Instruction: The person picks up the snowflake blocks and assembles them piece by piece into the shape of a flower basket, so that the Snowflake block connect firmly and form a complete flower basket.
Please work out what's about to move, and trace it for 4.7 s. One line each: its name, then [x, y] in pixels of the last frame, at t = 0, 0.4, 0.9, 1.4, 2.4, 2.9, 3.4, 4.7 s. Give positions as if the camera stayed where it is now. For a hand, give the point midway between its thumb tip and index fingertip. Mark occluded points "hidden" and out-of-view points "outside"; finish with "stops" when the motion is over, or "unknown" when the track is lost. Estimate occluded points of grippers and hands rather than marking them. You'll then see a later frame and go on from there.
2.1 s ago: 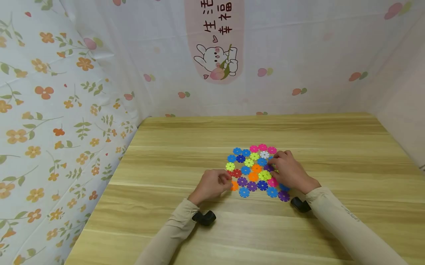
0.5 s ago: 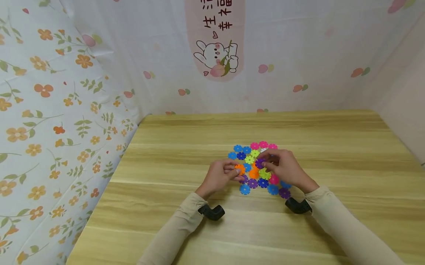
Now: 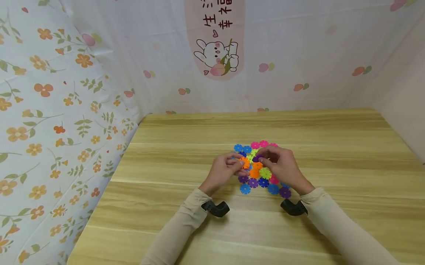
purple snowflake block: [257, 158] [254, 158] [252, 160] [251, 163] [239, 160] [238, 162] [240, 161] [248, 161]
red snowflake block: hidden hidden hidden hidden [287, 173] [285, 171] [288, 173] [257, 161]
right hand: [260, 159] [258, 158] [255, 161] [261, 160] [292, 174] [287, 174] [288, 174] [259, 161]

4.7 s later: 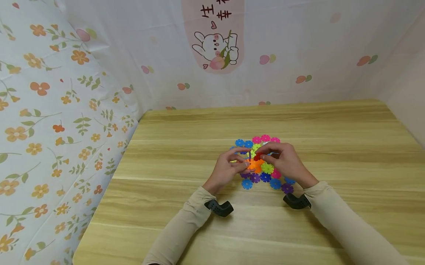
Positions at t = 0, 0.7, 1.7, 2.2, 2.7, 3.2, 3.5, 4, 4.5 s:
purple snowflake block: [250, 156] [244, 162] [240, 161] [239, 161] [241, 162] [243, 163] [244, 163] [244, 162] [238, 162]
red snowflake block: [258, 156] [252, 159] [246, 159] [246, 159] [247, 160] [250, 160] [251, 160] [250, 159] [243, 159]
blue snowflake block: [290, 180] hidden [290, 177] [293, 175] [278, 167] [260, 162] [257, 162] [257, 161] [249, 160]
right hand: [261, 156] [257, 161] [290, 179] [293, 174] [282, 168] [263, 162] [261, 162] [262, 163] [284, 190]

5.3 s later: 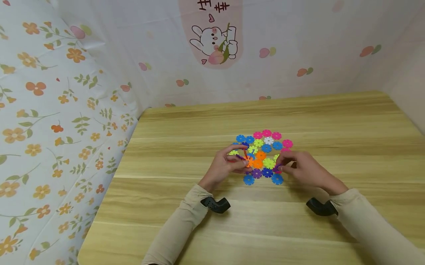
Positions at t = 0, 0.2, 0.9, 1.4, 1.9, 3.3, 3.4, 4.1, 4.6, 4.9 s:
blue snowflake block: hidden hidden [255, 152] [255, 151] [255, 150] [245, 153] [245, 152] [247, 154] stops
purple snowflake block: [278, 169] [272, 161] [260, 156] [259, 154] [260, 153] [250, 155] stops
blue snowflake block: [278, 180] [278, 180] [278, 180] [278, 180] [278, 180] [278, 180] [276, 177] [269, 170] [261, 159] [258, 160]
right hand: [281, 170] [275, 161] [264, 155] [262, 155] [261, 154] [278, 181] [277, 181] [273, 170] [263, 159] [261, 160]

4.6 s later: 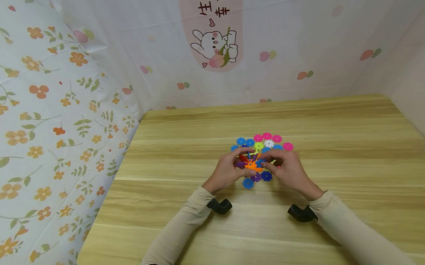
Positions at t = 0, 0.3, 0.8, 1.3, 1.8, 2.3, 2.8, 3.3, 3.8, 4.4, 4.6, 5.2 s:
red snowflake block: [243, 159] [243, 158] [237, 162] [235, 160] [236, 165] [237, 167] [238, 165] [241, 165] [241, 166] [241, 172] [239, 171] [238, 170]
blue snowflake block: [249, 156] [249, 156] [243, 158] [240, 157] hidden hidden hidden hidden hidden hidden hidden hidden
blue snowflake block: [260, 163] [258, 163] [255, 163] [252, 160] [251, 160] [249, 162] [252, 158] hidden hidden [248, 160] hidden hidden
pink snowflake block: [278, 172] [278, 172] [278, 172] [278, 172] [280, 172] [274, 166] [264, 163] [257, 163] [256, 162] [256, 164] [254, 162] [252, 161]
left hand: [258, 161] [258, 161] [254, 165] [254, 161] [254, 166] [255, 169] [255, 160] [258, 161] [258, 162] [261, 170] [259, 170] [258, 168]
right hand: [263, 163] [261, 163] [270, 164] [279, 172] [280, 174] [276, 166] [267, 163] [260, 164] [258, 163] [268, 163] [272, 168] [270, 169]

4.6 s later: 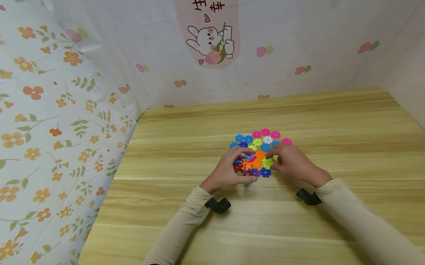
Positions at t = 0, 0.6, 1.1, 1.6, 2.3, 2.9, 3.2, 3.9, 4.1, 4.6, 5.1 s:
orange snowflake block: [246, 165] [245, 163] [247, 161] [247, 160] [249, 161] [238, 156] [236, 158] [240, 160] [241, 160] stops
pink snowflake block: [252, 158] [250, 157] [251, 154] [253, 153] [246, 151] [241, 148] hidden hidden hidden hidden [245, 152]
yellow-green snowflake block: [268, 163] [268, 162] [263, 161] [257, 159] [256, 158] [245, 153] [243, 154] [246, 155] [248, 155] stops
dark blue snowflake block: [265, 172] [265, 172] [265, 172] [265, 172] [265, 172] [265, 172] [265, 174] [260, 164] [257, 161] [252, 162] [253, 160]
left hand: [258, 167] [257, 164] [259, 161] [259, 159] [260, 161] [246, 155] [248, 156] [251, 157] [253, 157] [255, 157] [256, 156]
right hand: [271, 164] [269, 165] [266, 162] [259, 160] [259, 161] [267, 176] [268, 177] [262, 167] [260, 163] stops

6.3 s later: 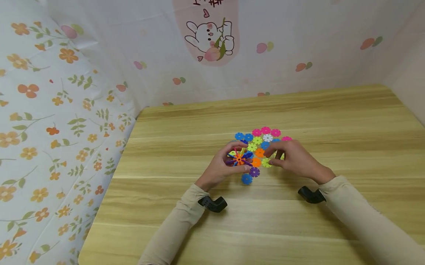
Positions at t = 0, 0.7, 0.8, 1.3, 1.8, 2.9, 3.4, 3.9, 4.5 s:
yellow-green snowflake block: [266, 162] [266, 162] [267, 162] [265, 163] [259, 153] [255, 152] [249, 151] [249, 147] [248, 144]
yellow-green snowflake block: [277, 156] [277, 156] [277, 156] [277, 156] [277, 156] [277, 156] [277, 156] [280, 157] [262, 152]
right hand: [270, 161] [269, 164] [269, 163] [269, 163] [261, 152] [259, 154] [280, 153] [281, 157] [265, 153]

